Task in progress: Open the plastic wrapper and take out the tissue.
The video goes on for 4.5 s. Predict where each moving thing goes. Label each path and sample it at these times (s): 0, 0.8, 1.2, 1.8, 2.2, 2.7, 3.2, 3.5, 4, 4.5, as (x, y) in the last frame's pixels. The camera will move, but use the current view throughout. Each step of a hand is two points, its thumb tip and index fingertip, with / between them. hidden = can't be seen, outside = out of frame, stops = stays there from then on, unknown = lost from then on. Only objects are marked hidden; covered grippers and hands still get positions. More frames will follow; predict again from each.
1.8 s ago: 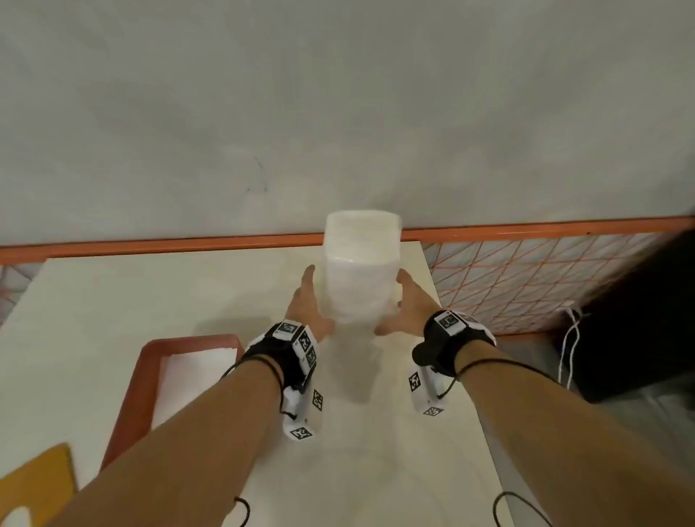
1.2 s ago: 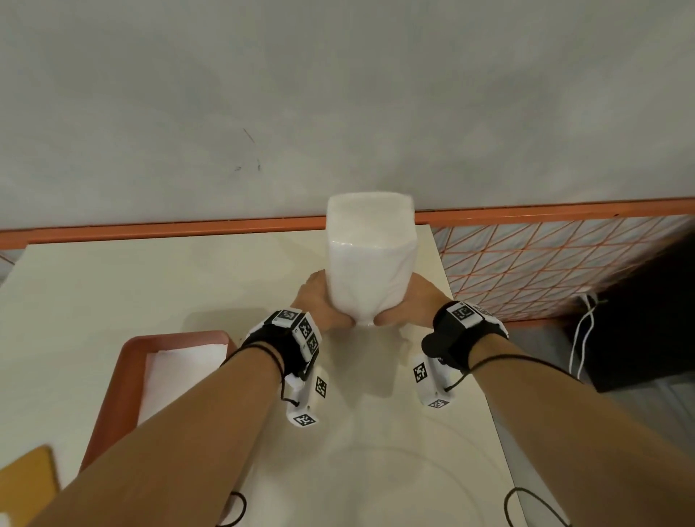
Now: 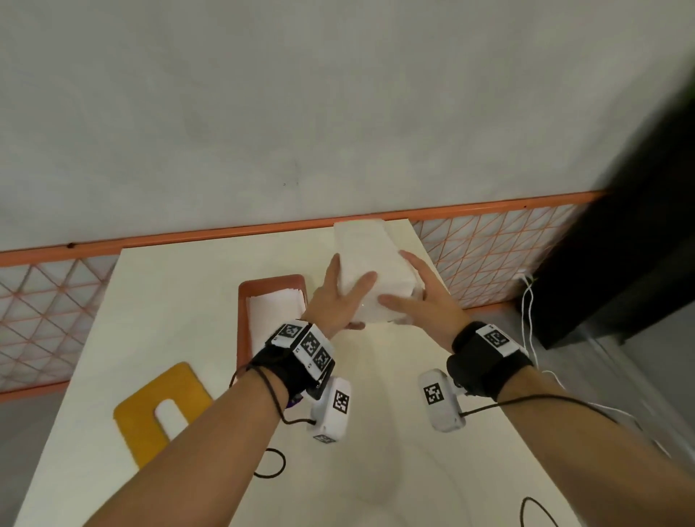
white tissue stack: (372, 268) (385, 350) (379, 350) (378, 350) (371, 350) (368, 358) (371, 361) (373, 364) (376, 365) (379, 368)
clear plastic wrapper: (372, 268) (385, 350) (379, 348) (383, 346) (371, 344) (369, 350) (375, 351) (377, 353) (379, 354) (385, 357)
left hand: (379, 271)/(348, 253) (378, 311)/(362, 321) (379, 327)/(371, 299) (370, 347)/(376, 342) (384, 351)/(356, 300) (327, 333)/(349, 332) (377, 337)/(356, 310) (359, 338)/(382, 332) (367, 336)/(374, 335) (380, 343)/(381, 357)
right hand: (379, 299)/(398, 254) (381, 317)/(399, 282) (381, 335)/(386, 308) (414, 287)/(412, 300) (382, 346)/(389, 344) (390, 353)/(374, 307) (400, 346)/(397, 341) (408, 352)/(395, 325) (421, 352)/(414, 351) (406, 352)/(402, 339)

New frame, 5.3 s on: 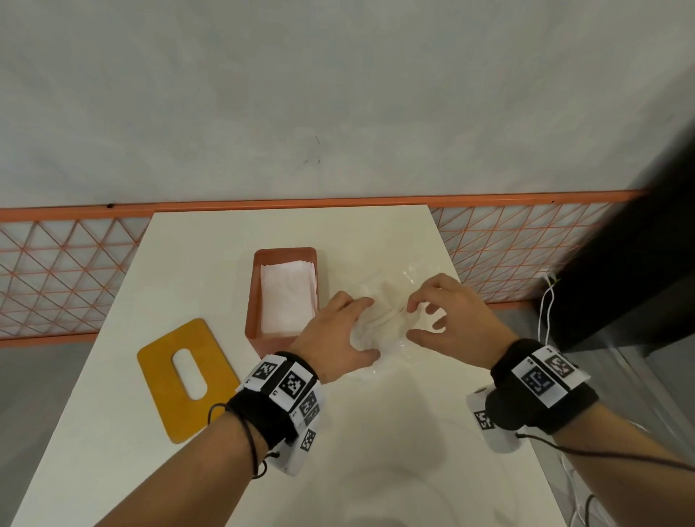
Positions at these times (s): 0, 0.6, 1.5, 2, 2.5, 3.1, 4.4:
white tissue stack: (381, 328) (387, 318) (378, 330) (382, 335) (387, 324) (394, 313) (398, 277)
clear plastic wrapper: (386, 321) (387, 314) (380, 320) (385, 343) (384, 349) stops
left hand: (381, 351)/(373, 297) (380, 354)/(374, 298) (377, 357)/(379, 302) (369, 355)/(386, 316) (388, 342)/(383, 312) (380, 331)/(374, 302) (384, 355)/(359, 291)
right hand: (408, 334)/(408, 314) (419, 334)/(425, 311) (409, 329)/(393, 316) (404, 329)/(389, 318) (403, 332)/(385, 298) (408, 330)/(404, 294) (414, 301)/(410, 266)

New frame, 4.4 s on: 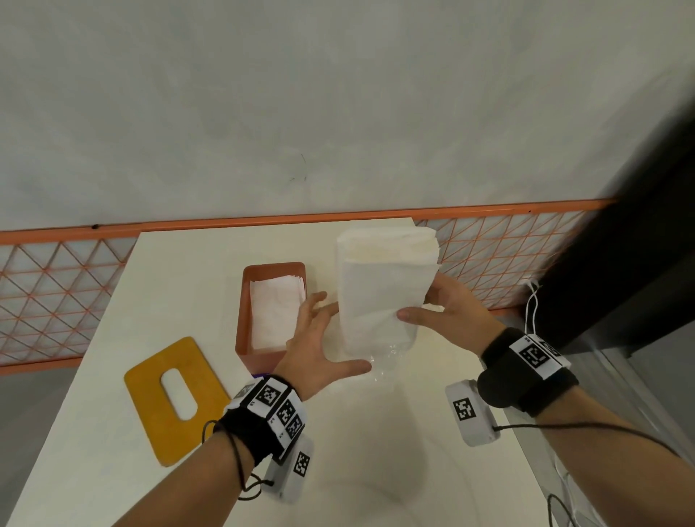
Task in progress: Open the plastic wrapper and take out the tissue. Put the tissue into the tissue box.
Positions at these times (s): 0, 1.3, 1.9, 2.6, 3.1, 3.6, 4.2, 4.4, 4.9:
white tissue stack: (383, 288) (427, 277) (387, 268) (271, 295) (271, 301) (272, 302) (269, 308) stops
clear plastic wrapper: (375, 361) (376, 341) (367, 321) (355, 290) stops
left hand: (373, 364)/(347, 303) (370, 309)/(362, 293) (349, 245)/(364, 254) (254, 306)/(263, 285) (254, 310)/(266, 292) (261, 313)/(268, 297) (250, 330)/(250, 320) (248, 334)/(251, 317) (251, 344)/(253, 305)
right hand: (400, 311)/(395, 277) (437, 285)/(431, 262) (399, 275)/(390, 257) (286, 294)/(297, 277) (286, 297)/(288, 278) (285, 316)/(286, 298) (283, 331)/(280, 302) (283, 326)/(280, 298) (255, 336)/(252, 294)

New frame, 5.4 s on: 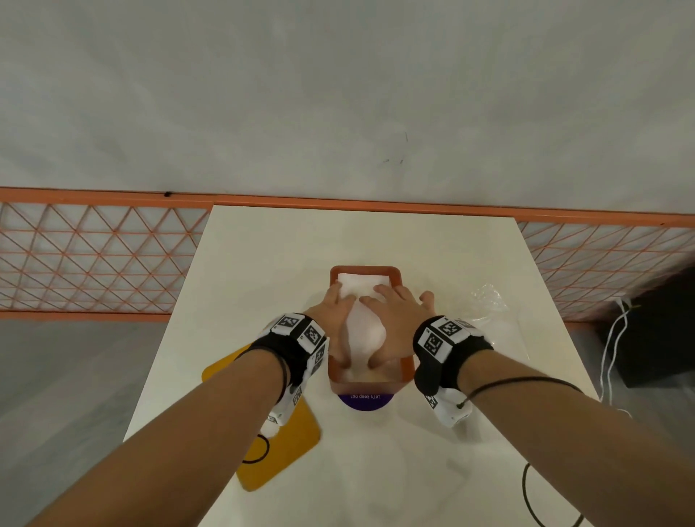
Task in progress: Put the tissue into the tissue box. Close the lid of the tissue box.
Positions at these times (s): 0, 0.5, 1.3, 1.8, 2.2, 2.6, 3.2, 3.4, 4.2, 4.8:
yellow slotted lid: (264, 418) (264, 418) (256, 412) (256, 410) (243, 394) (306, 333) (372, 316) stops
left hand: (344, 366)/(352, 293) (341, 354)/(347, 293) (220, 401)/(205, 395) (220, 437)/(220, 440) (195, 417)/(196, 398) (265, 353)/(259, 316) (340, 328)/(332, 309) (340, 325)/(331, 306) (337, 331)/(328, 308) (330, 275)/(324, 261)
right hand: (370, 365)/(364, 297) (375, 367)/(368, 301) (275, 387)/(284, 370) (290, 400)/(294, 403) (280, 389)/(282, 381) (347, 335)/(348, 311) (405, 320)/(405, 306) (405, 320)/(405, 303) (409, 323)/(405, 305) (405, 269)/(397, 261)

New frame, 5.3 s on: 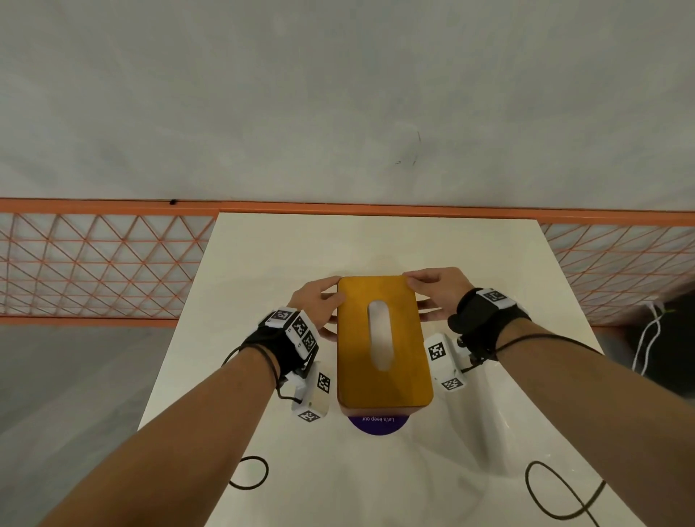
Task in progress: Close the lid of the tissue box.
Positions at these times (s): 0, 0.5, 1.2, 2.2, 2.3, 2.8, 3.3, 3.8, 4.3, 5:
left hand: (343, 294)/(341, 279) (371, 310)/(344, 277) (369, 320)/(344, 272) (367, 322)/(346, 299) (361, 334)/(344, 294) (366, 329)/(340, 291) (369, 412)/(341, 332) (369, 410)/(344, 330) (366, 402)/(338, 327) (367, 394)/(352, 309)
right hand: (408, 284)/(402, 278) (406, 285)/(398, 286) (406, 286)/(396, 285) (400, 292)/(393, 285) (396, 301)/(393, 287) (395, 296)/(403, 282) (396, 415)/(400, 343) (397, 410)/(412, 347) (393, 394)/(403, 349) (391, 383)/(397, 301)

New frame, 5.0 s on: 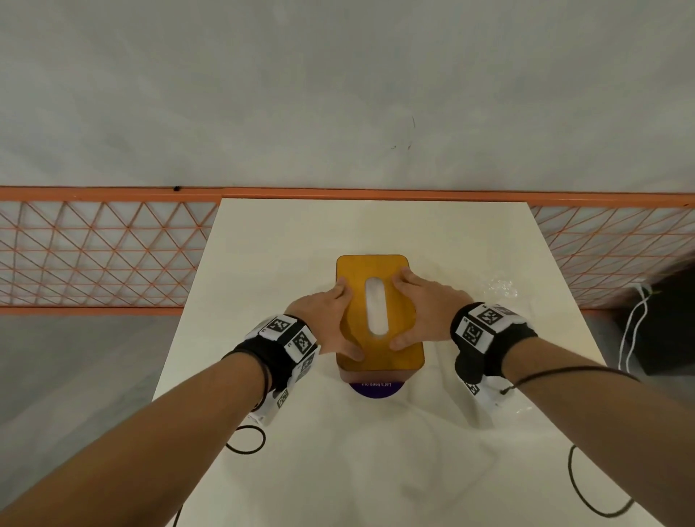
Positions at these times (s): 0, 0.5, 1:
right hand: (388, 347)/(393, 276) (393, 351)/(410, 281) (395, 358)/(414, 288)

